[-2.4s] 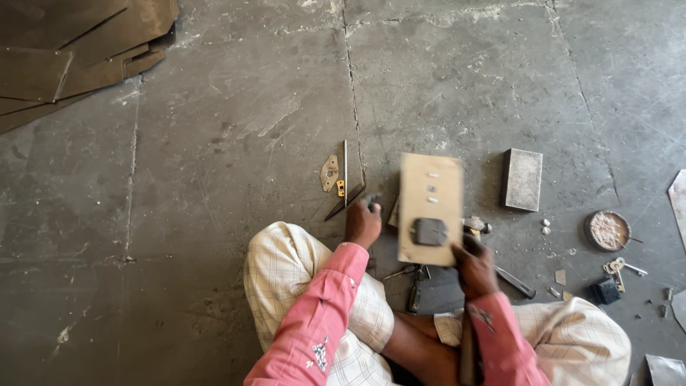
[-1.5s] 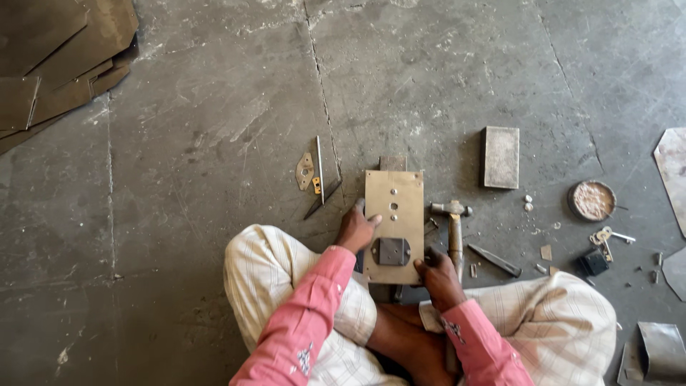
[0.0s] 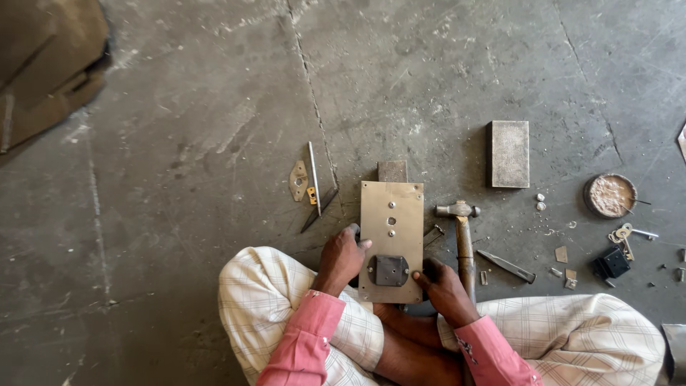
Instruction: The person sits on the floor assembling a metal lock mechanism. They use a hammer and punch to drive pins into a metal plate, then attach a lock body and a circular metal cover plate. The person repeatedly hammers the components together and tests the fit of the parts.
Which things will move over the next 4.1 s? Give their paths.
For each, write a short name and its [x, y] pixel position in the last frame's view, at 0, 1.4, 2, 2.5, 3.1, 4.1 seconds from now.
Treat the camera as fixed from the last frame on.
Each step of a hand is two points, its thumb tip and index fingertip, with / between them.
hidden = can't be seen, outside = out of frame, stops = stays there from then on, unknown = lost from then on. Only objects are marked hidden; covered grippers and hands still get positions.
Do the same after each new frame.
rectangular brass lock plate with black lock body: [391, 241] [375, 245] [382, 245] stops
rounded metal cover plate with tab: hidden outside outside outside [358, 218] [321, 200]
thin metal scriber pin: [642, 202] [642, 202] [642, 202] hidden hidden [639, 224]
left hand: [370, 241]/[359, 232] [359, 236]/[345, 233] [353, 226]/[344, 224] [339, 226]/[330, 217] [349, 226]/[351, 239] [311, 209]/[314, 202]
right hand: [414, 275]/[413, 268] outside outside outside [648, 223]/[650, 225] [643, 216]/[649, 221]

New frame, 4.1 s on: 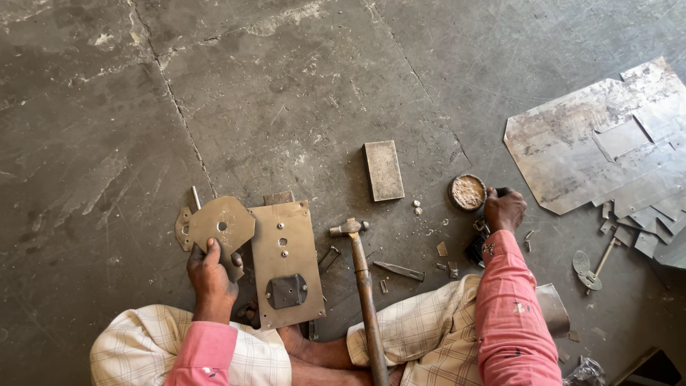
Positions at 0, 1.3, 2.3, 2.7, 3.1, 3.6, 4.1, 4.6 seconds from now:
rounded metal cover plate with tab: [222, 226] [302, 240] [296, 245] stops
left hand: [212, 237]/[214, 229] [293, 252]/[277, 219] [281, 252]/[269, 243] [285, 257]/[269, 244] stops
right hand: [491, 188]/[496, 191] [384, 227]/[377, 214] [318, 256]/[318, 224] [320, 257]/[320, 227] [319, 258]/[319, 228] stops

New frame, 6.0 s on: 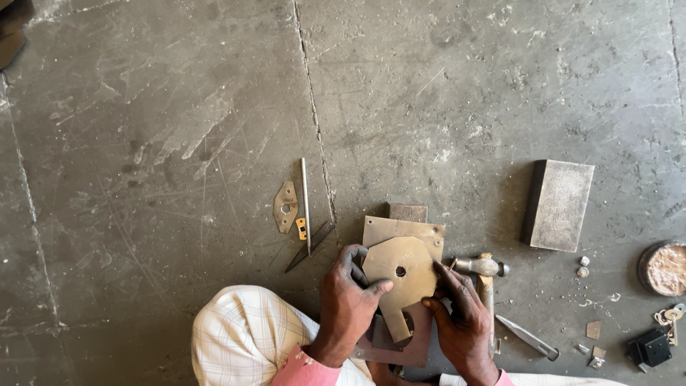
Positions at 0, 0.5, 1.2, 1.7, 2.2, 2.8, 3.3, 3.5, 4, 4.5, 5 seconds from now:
rounded metal cover plate with tab: [400, 274] [399, 269] [401, 269] [402, 269] [401, 269] [408, 265] [409, 263] [409, 263] [410, 262] [408, 256] [402, 322]
thin metal scriber pin: hidden [425, 304] [410, 305] [410, 307] [409, 306] hidden hidden hidden hidden [452, 302] [467, 339]
left hand: [391, 285]/[368, 255] [391, 277]/[367, 254] [391, 275]/[367, 252] [391, 276]/[368, 252] [391, 277]/[368, 251] [398, 272]/[374, 248] [400, 270]/[375, 243] [401, 270]/[375, 243] [402, 269]/[376, 242] [402, 262]/[387, 246] [420, 350]/[419, 330]
right hand: [424, 300]/[439, 262] [438, 319]/[435, 308] [420, 303]/[415, 304] [419, 304]/[415, 304] [419, 303]/[414, 304] [404, 312]/[405, 307] [402, 309]/[403, 305] [402, 309]/[404, 305] [402, 309]/[403, 304] [468, 306]/[459, 306] [490, 349]/[478, 344]

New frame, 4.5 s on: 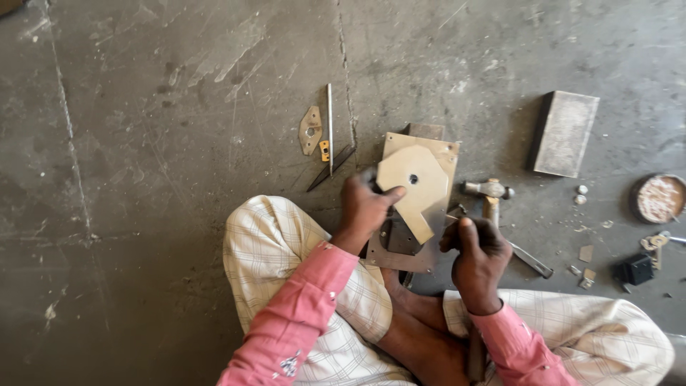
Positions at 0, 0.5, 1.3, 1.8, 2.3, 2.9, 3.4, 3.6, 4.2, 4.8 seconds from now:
rectangular brass lock plate with black lock body: [414, 204] [414, 204] [414, 204] [414, 204] [414, 204] [427, 204] [505, 109] [575, 68] [565, 58] [565, 58]
rounded metal cover plate with tab: [413, 182] [408, 213] [408, 227] [351, 180] [298, 144] [319, 140] [326, 144] [330, 142] [336, 146] [457, 217]
dark steel anvil block: [426, 131] [426, 131] [426, 131] [426, 131] [426, 131] [426, 131] [426, 131] [426, 131] [420, 194] hidden
thin metal scriber pin: [452, 218] [466, 236] [467, 248] [617, 244] outside hidden hidden hidden hidden hidden
left hand: [406, 188]/[393, 176] [424, 237]/[423, 222] [424, 253]/[421, 228] [375, 200]/[369, 182] [318, 157]/[311, 140] [339, 158]/[324, 135] [346, 160]/[335, 141] [349, 158]/[339, 140] [355, 164]/[347, 147] [440, 222]/[444, 223]
right hand: [467, 219]/[458, 221] [486, 243]/[476, 241] [488, 258]/[475, 253] [588, 227]/[569, 224] outside [425, 253]/[429, 216] [498, 163]/[486, 147] [541, 101]/[557, 72] [426, 211]/[414, 155] [537, 199]/[509, 206]

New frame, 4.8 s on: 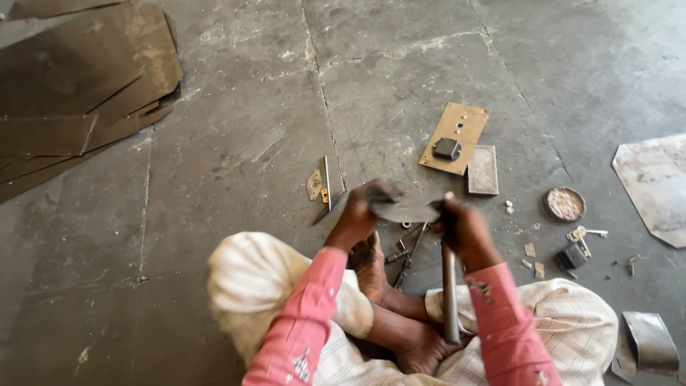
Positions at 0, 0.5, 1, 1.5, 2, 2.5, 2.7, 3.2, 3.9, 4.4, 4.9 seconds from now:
rounded metal cover plate with tab: [405, 208] [425, 188] [375, 198] [382, 190] [384, 195] [389, 191] stops
ball-peen hammer with wooden handle: [449, 273] [449, 273] [424, 234] [446, 297] [448, 292] [457, 259] [455, 268] [447, 228] [439, 219] [435, 212] [456, 196]
left hand: [392, 203]/[393, 200] [411, 163]/[417, 150] [377, 174]/[374, 168] [385, 170]/[370, 164] [386, 189]/[372, 175] [392, 185]/[390, 169] [392, 184]/[391, 168] [392, 181]/[392, 166] stops
right hand: [451, 193]/[439, 204] [477, 189]/[467, 194] [411, 214]/[408, 217] [438, 283]/[435, 272] [442, 287]/[447, 274] [449, 272]/[467, 243] [446, 275]/[463, 250] [439, 235]/[455, 204] [433, 224]/[446, 193] [431, 223]/[442, 190] [444, 210]/[462, 180]

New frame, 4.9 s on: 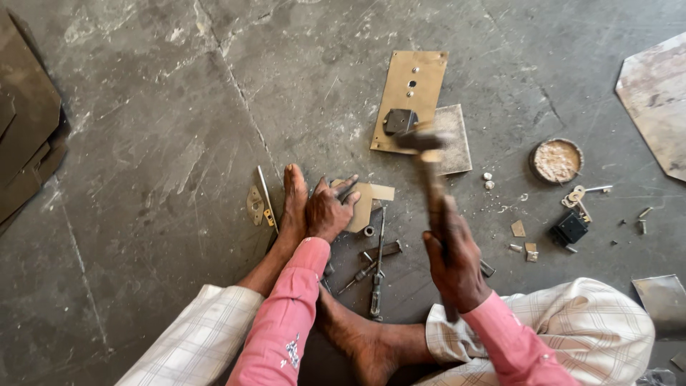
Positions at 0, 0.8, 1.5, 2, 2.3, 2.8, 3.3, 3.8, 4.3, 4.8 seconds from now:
ball-peen hammer with wooden handle: [437, 209] [423, 245] [457, 212] [456, 242] [451, 247] [409, 222] [409, 241] [445, 239] [438, 243] [436, 243]
right hand: [424, 231]/[440, 193] [416, 254]/[427, 217] [440, 227]/[449, 204] [441, 232]/[446, 215] [435, 245]/[436, 218] [414, 243]/[407, 208] [414, 268]/[412, 232] [435, 248]/[448, 216] [428, 240]/[429, 210] [425, 238]/[426, 208]

